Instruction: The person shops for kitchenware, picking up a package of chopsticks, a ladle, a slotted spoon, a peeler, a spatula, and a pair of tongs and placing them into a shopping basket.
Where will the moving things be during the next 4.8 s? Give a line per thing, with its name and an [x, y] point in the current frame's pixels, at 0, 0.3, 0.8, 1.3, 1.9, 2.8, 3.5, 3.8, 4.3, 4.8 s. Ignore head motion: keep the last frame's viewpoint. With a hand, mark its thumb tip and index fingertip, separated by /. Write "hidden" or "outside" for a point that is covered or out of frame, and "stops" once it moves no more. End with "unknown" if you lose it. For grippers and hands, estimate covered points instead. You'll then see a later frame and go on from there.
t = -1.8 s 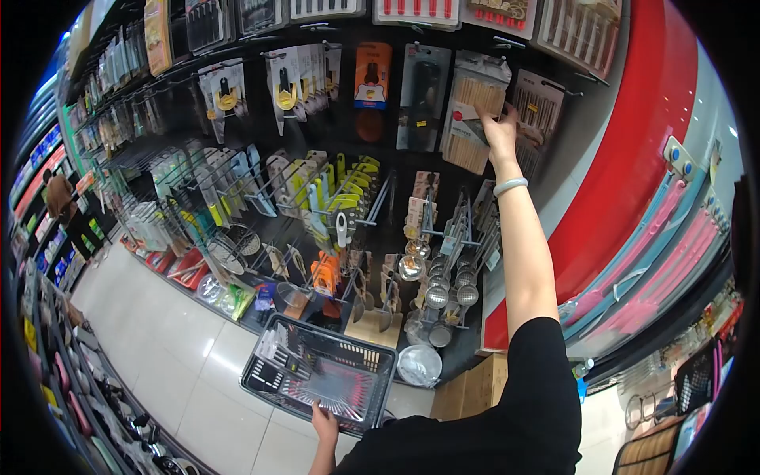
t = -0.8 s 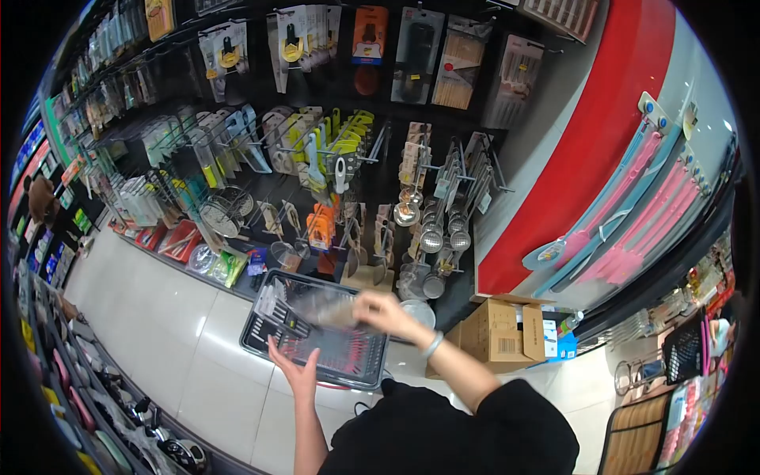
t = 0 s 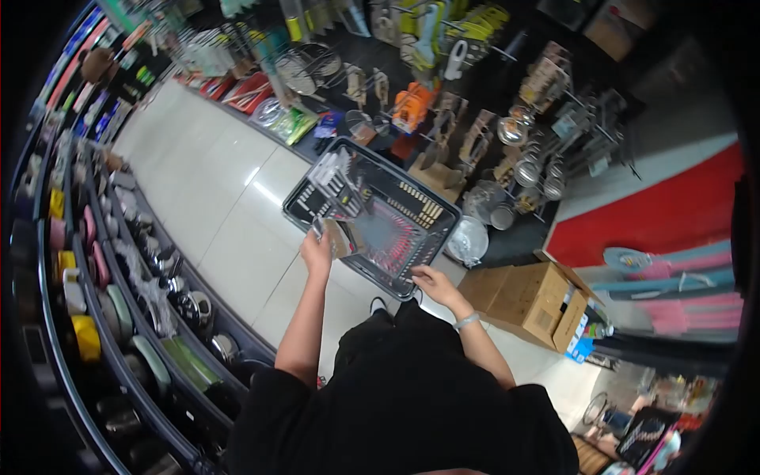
pack of wooden chopsticks: [338, 237] [328, 223] stops
left hand: [326, 229]/[320, 231] [313, 210]/[304, 209] [354, 264]/[328, 256] [359, 265]/[334, 254] [359, 264]/[332, 258] [364, 260]/[355, 241] [365, 262]/[356, 247] [365, 263]/[356, 250] stops
right hand: [413, 279]/[412, 271] [442, 289]/[441, 283] [427, 276]/[428, 266] [429, 272]/[433, 250] [437, 276]/[435, 248] [434, 278]/[433, 246] stops

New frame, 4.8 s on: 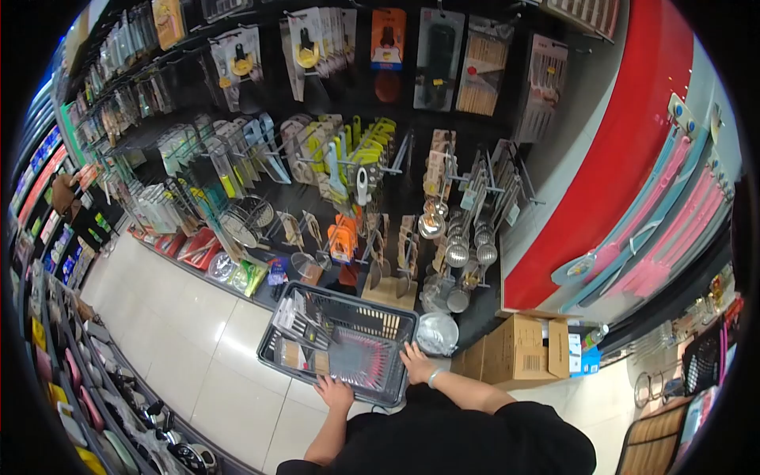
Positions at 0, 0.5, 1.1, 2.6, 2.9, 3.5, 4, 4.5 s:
shiny steel ladles with cardboard labels: [433, 196] [433, 196] [434, 192] [357, 351] [329, 363] [317, 359] stops
left hand: [346, 384]/[336, 379] [328, 381]/[301, 375] [335, 384]/[305, 373] [336, 340]/[331, 333] [311, 349]/[308, 353] [298, 352]/[288, 340] [322, 372]/[302, 360] [329, 377]/[307, 362]
right hand: [411, 377]/[402, 352] [433, 256]/[445, 238] [428, 171]/[464, 154] [338, 352]/[336, 341] [369, 351]/[368, 341] [417, 354]/[415, 351] [466, 254]/[483, 242] [463, 189]/[492, 166]

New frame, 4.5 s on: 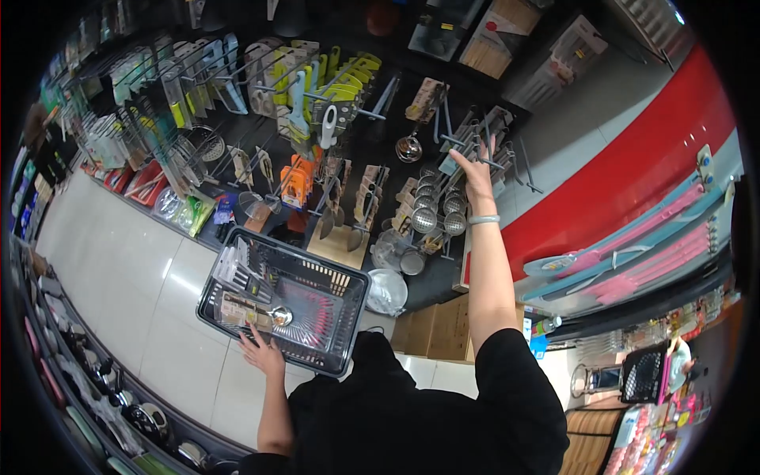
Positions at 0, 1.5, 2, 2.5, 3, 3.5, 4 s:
steel slotted spoons with blue tags: [438, 191] [438, 189] [435, 208] [333, 267] [270, 303] [257, 293] [251, 291]
right hand: [453, 153]/[489, 134] [457, 155]/[468, 153] [463, 171]/[462, 170] [330, 243]/[323, 241] [256, 290]/[261, 286] [246, 290]/[251, 281] [285, 282]/[288, 258]

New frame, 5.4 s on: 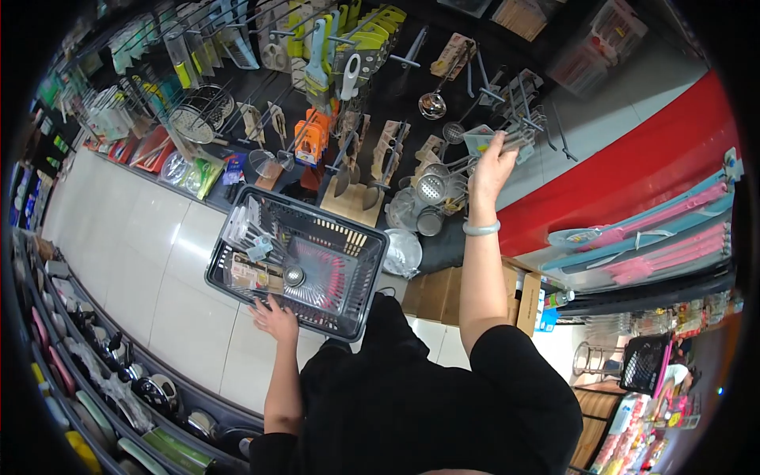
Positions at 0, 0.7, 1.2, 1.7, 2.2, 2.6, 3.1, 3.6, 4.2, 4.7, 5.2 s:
steel slotted spoons with blue tags: [463, 163] [293, 264] [299, 269] [293, 239] [287, 236] [294, 238] stops
steel slotted spoons with blue tags: [520, 145] [520, 145] [520, 145] [520, 145] [520, 145] [520, 145] [520, 145] [506, 157] [506, 180] [505, 195] [512, 198]
left hand: [284, 310]/[268, 296] [317, 275]/[301, 251] [291, 260]/[282, 258] [289, 226]/[283, 222] [276, 228]/[266, 207] [300, 273]/[285, 256] [307, 303]/[294, 285] [306, 306]/[295, 288] stops
right hand: [501, 134]/[500, 133] [298, 277]/[293, 262] [335, 275]/[344, 244] [360, 289]/[383, 261] [359, 293]/[383, 261] [365, 287]/[384, 261] [517, 149]/[547, 156] [524, 115]/[528, 121] [531, 131]/[530, 138] [534, 144]/[525, 147] [538, 143]/[529, 146]

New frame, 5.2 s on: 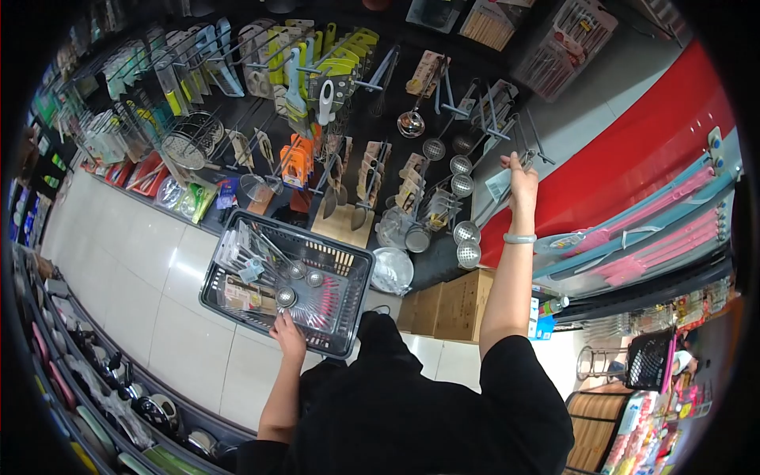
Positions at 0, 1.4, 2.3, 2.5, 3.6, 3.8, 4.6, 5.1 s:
steel slotted spoons with blue tags: [492, 209] [481, 192] [311, 265] [292, 276] [288, 276] [287, 274] [280, 271] [280, 271]
left hand: [295, 327]/[286, 310] [299, 329]/[290, 317] [325, 286]/[296, 255] [299, 274]/[280, 281] [277, 256]/[268, 259] [271, 255]/[269, 256] [305, 302]/[303, 299] [311, 311]/[311, 309]
right hand: [512, 152]/[504, 157] [480, 177]/[470, 178] [307, 281]/[303, 274] [287, 285]/[282, 278] [390, 307]/[387, 311] [386, 303]/[382, 305] [475, 130]/[514, 125] [481, 134]/[489, 133]

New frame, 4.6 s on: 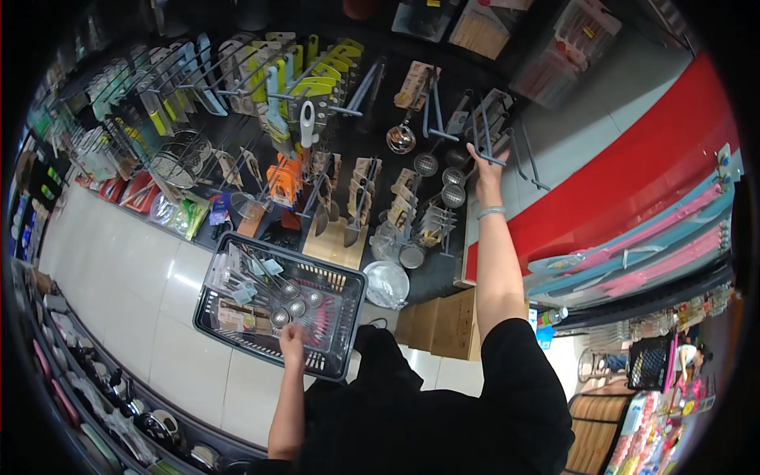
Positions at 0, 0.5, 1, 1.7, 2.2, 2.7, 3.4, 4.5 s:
steel slotted spoons with blue tags: [471, 172] [468, 181] [476, 209] [466, 253] [297, 305] [277, 327] [255, 315] [263, 306]
left hand: [298, 327]/[296, 323] [304, 336]/[304, 334] [314, 340]/[316, 338] [314, 340]/[313, 339] [307, 321]/[283, 293] [265, 309]/[257, 315] [244, 302]/[238, 303] [269, 348]/[252, 338]
right hand: [468, 148]/[509, 140] [475, 149]/[484, 147] [483, 186]/[505, 181] [472, 224]/[477, 216] [290, 320]/[298, 293] [299, 329]/[303, 295] [343, 339]/[356, 307] [345, 336]/[355, 307]

